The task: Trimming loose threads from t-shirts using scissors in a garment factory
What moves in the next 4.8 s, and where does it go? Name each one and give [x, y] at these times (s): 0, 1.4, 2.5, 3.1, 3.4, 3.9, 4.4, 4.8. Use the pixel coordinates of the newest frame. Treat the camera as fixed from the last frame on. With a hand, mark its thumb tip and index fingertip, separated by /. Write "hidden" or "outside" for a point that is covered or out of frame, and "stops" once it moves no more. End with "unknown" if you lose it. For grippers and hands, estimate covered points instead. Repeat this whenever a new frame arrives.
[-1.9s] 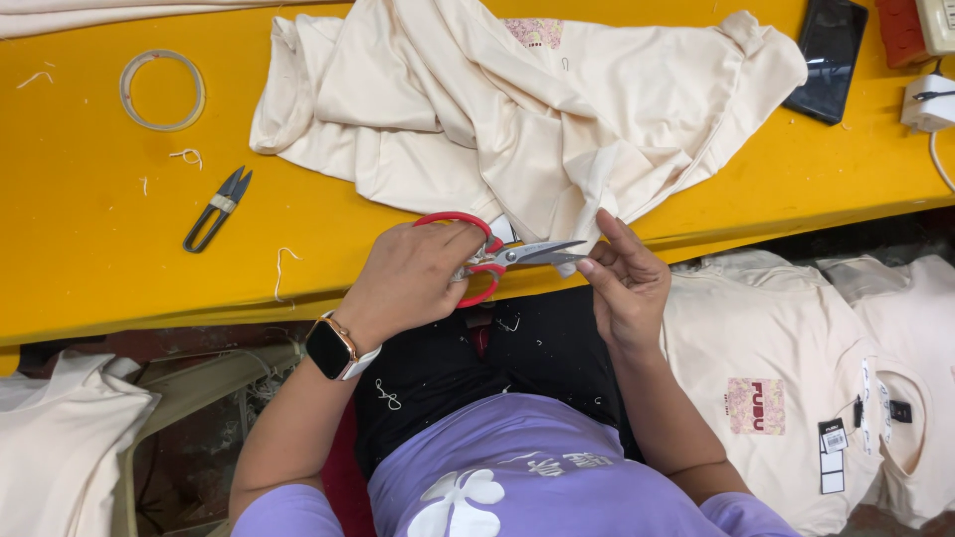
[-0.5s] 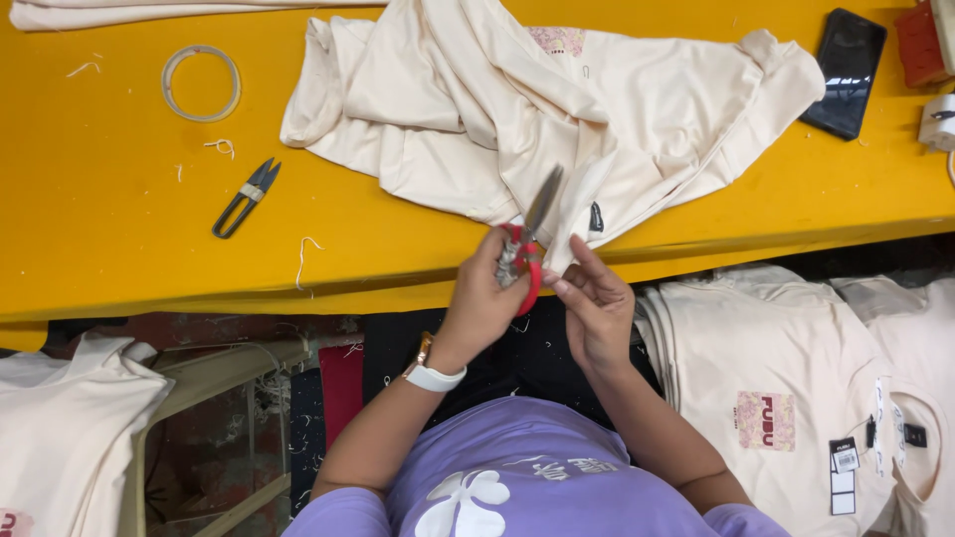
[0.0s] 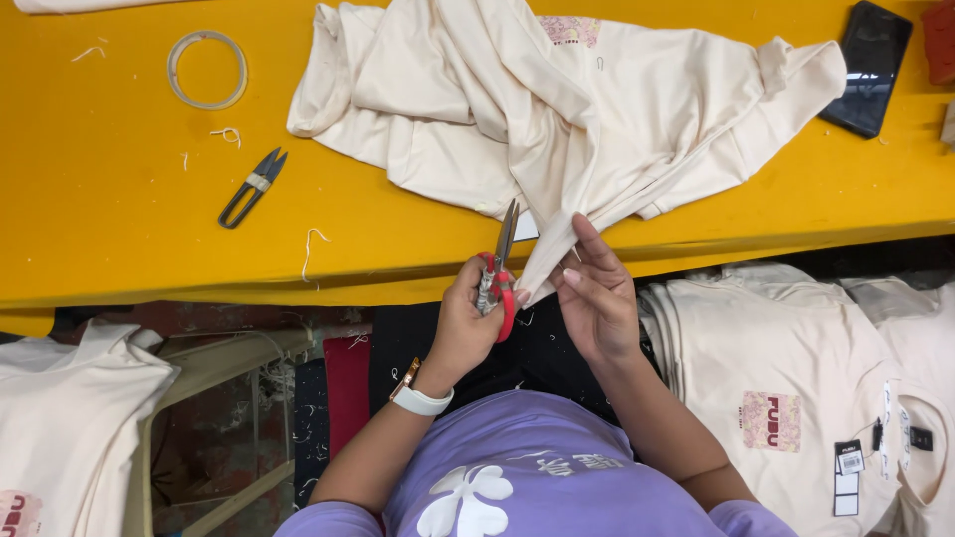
red-handled scissors: [500, 273] [523, 294] stops
left hand: [528, 295]/[508, 277] [500, 335]/[506, 309] [509, 334]/[516, 300] stops
right hand: [564, 281]/[577, 220] [565, 270]/[605, 218] [569, 270]/[600, 224] [570, 270]/[598, 223] [570, 270]/[602, 222] [573, 266]/[600, 223] stops

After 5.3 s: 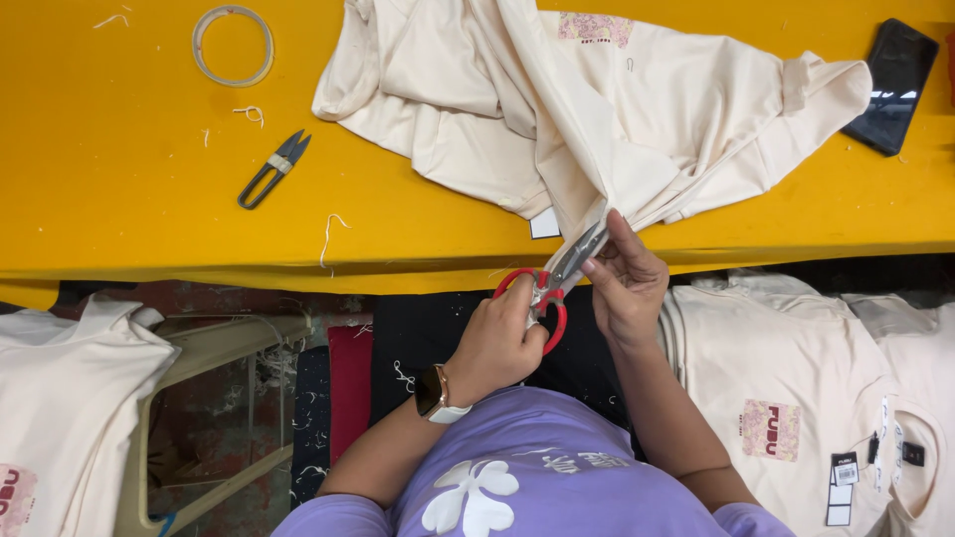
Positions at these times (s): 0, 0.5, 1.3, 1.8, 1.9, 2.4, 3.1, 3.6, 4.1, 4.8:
red-handled scissors: [551, 283] [541, 289] [551, 282] [551, 282] [552, 282] [552, 284] [529, 242] [560, 209] [580, 239] [554, 213]
left hand: [532, 329]/[537, 295] [518, 331]/[525, 300] [532, 325]/[538, 291] [531, 328]/[536, 294] [534, 327]/[539, 292] [533, 329]/[538, 298] [557, 269]/[551, 238] [571, 246]/[568, 214] [560, 266]/[570, 235] [559, 248]/[560, 220]
right hand: [583, 263]/[615, 217] [583, 258]/[613, 204] [592, 263]/[624, 216] [590, 262]/[622, 216] [588, 265]/[623, 217] [585, 266]/[618, 218] [594, 261]/[630, 196] [591, 263]/[620, 206] [579, 266]/[607, 218] [579, 266]/[607, 212]

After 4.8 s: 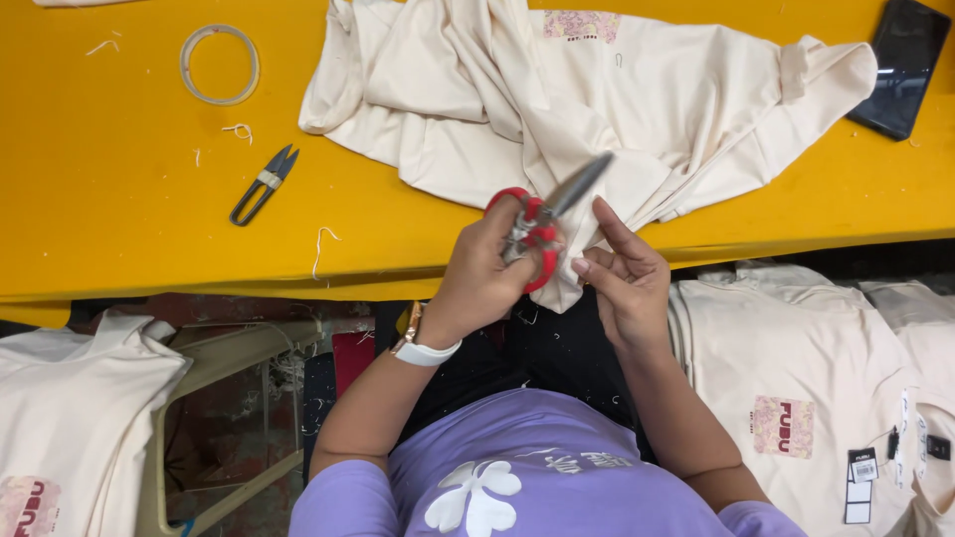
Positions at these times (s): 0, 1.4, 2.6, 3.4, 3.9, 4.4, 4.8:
red-handled scissors: [542, 218] [513, 232] [517, 236] [489, 283] [518, 238] [472, 270] [426, 308]
cream t-shirt with pink logo: [575, 115] [572, 114] [568, 115] [563, 117] [563, 117] [557, 125] [555, 130]
left hand: [549, 252]/[548, 224] [545, 262]/[537, 235] [544, 274]/[524, 241] [465, 303]/[478, 274] [533, 266]/[526, 242] [506, 305]/[487, 282] [457, 345]/[443, 321]
right hand: [575, 267]/[602, 211] [583, 268]/[606, 214] [564, 280]/[577, 225] [570, 268]/[605, 201] [571, 276]/[579, 228] [556, 192]/[540, 128] [531, 167]/[522, 111]

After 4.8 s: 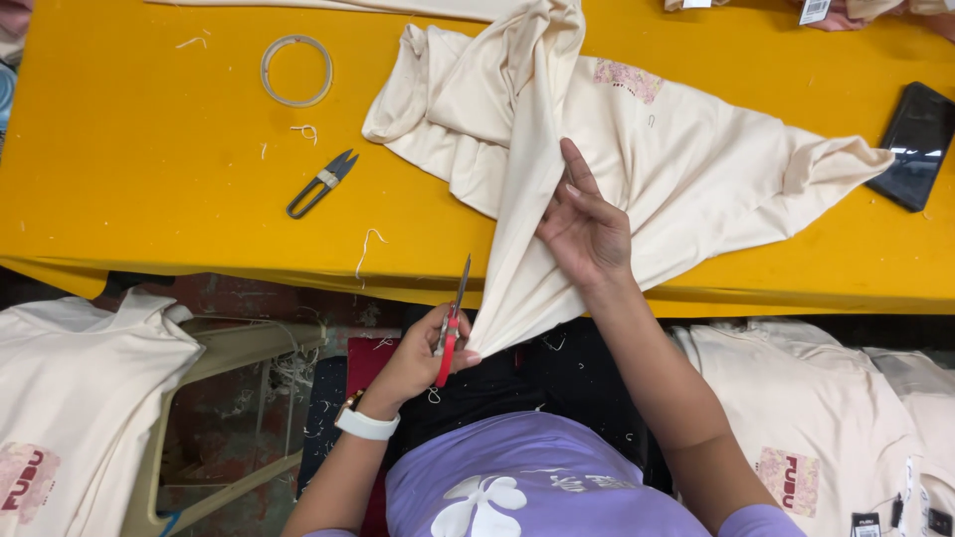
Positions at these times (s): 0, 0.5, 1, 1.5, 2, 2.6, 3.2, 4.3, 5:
red-handled scissors: [454, 321] [422, 332] [426, 346] [462, 278] [567, 252] [538, 301] [573, 308] [604, 312] [608, 310]
cream t-shirt with pink logo: [597, 167] [581, 178] [608, 165] [603, 178] [614, 174] [608, 180] stops
left hand: [480, 359]/[468, 335] [450, 369]/[434, 348] [425, 374]/[422, 354] [486, 305]/[473, 278] [570, 275]/[559, 251] [561, 327]/[547, 308] [556, 347]/[557, 316] [580, 350]/[585, 322] [587, 346]/[592, 319]
right hand: [571, 198]/[566, 146] [567, 75]/[575, 40] [788, 210]/[882, 112] [656, 214]/[679, 170] [658, 236]/[691, 188] [634, 269]/[688, 209] [653, 274]/[667, 256] [650, 296]/[697, 258] [649, 294]/[693, 257]

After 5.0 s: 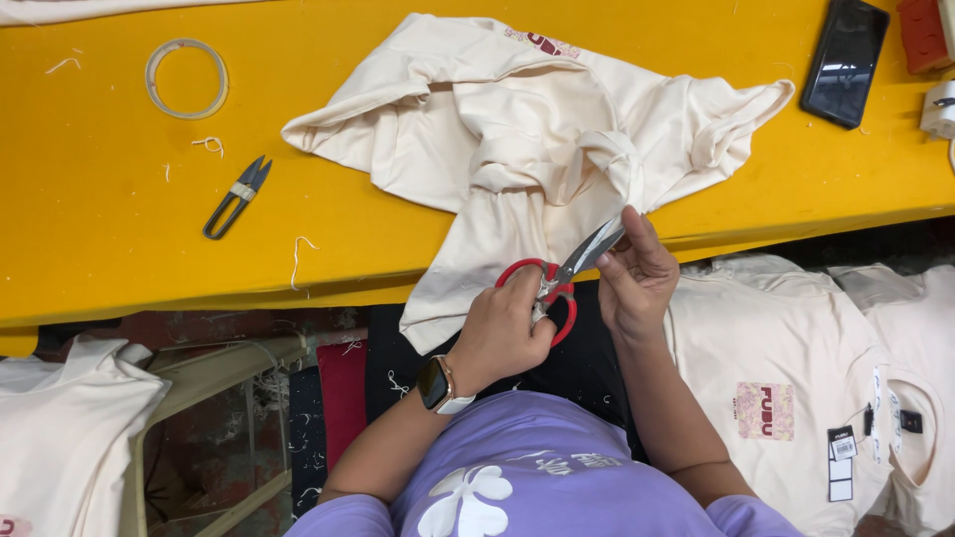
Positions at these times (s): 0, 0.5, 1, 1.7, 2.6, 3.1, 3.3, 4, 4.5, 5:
red-handled scissors: [557, 280] [556, 280] [554, 283] [560, 277] [549, 227] [549, 264] [548, 290] [526, 257] [319, 18] outside
cream t-shirt with pink logo: [536, 146] [535, 148] [534, 147] [534, 147] [531, 150] [531, 153] [531, 153] [529, 149] [520, 170] [493, 209]
left hand: [541, 321]/[541, 293] [540, 321]/[541, 291] [537, 321]/[542, 291] [544, 318]/[548, 292] [554, 256]/[556, 225] [550, 304]/[544, 258] [539, 332]/[538, 292] [536, 292]/[536, 249] [315, 42]/[314, 17] [26, 194]/[73, 132]
right hand: [598, 257]/[634, 213] [599, 253]/[633, 209] [605, 252]/[636, 212] [602, 254]/[638, 210] [594, 264]/[640, 198] [587, 275]/[652, 203] [584, 278]/[649, 210] [581, 270]/[633, 202] [481, 341]/[469, 330] [755, 215]/[714, 205]

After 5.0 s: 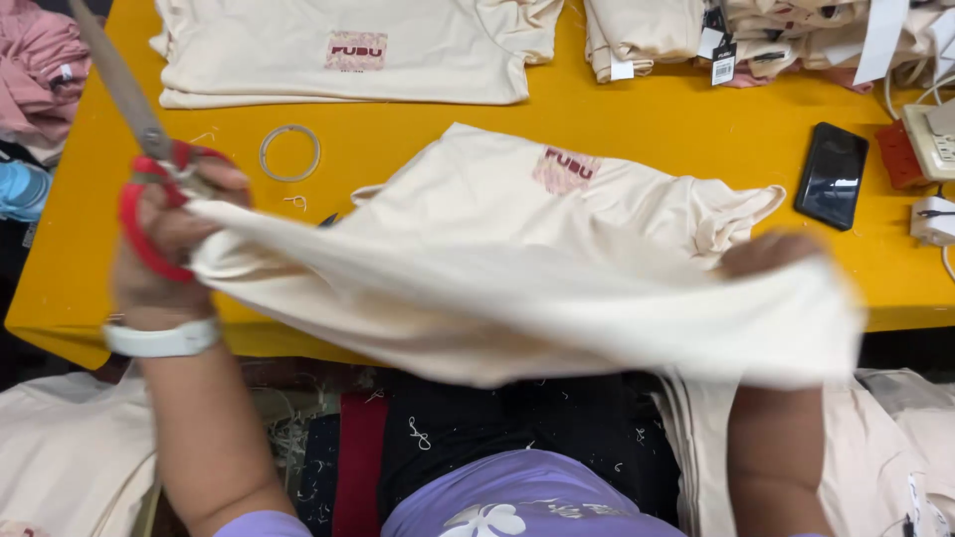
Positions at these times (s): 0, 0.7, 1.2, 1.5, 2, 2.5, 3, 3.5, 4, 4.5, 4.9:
red-handled scissors: [164, 161] [307, 284] [399, 304] [492, 304] [496, 327] [513, 355] [525, 301] [532, 321] [540, 344] stops
cream t-shirt with pink logo: [530, 254] [558, 212] [564, 206] [578, 192] [579, 200] stops
left hand: [205, 209]/[237, 174] [353, 297]/[348, 272] [442, 327]/[429, 300] [534, 330]/[523, 306] [529, 355]/[530, 327] [542, 390]/[555, 367] [553, 326]/[527, 302] [558, 347]/[547, 320] [528, 381]/[528, 358] [533, 379]/[533, 356] [536, 378]/[540, 356]
right hand: [749, 279]/[715, 271] [538, 276]/[518, 258] [726, 175]/[736, 128] [674, 147]/[684, 130] [568, 303]/[577, 295] [565, 315]/[597, 260] [561, 323]/[605, 263] [583, 311]/[606, 276] [588, 313]/[607, 275] [585, 321]/[615, 278] [587, 321]/[615, 280]

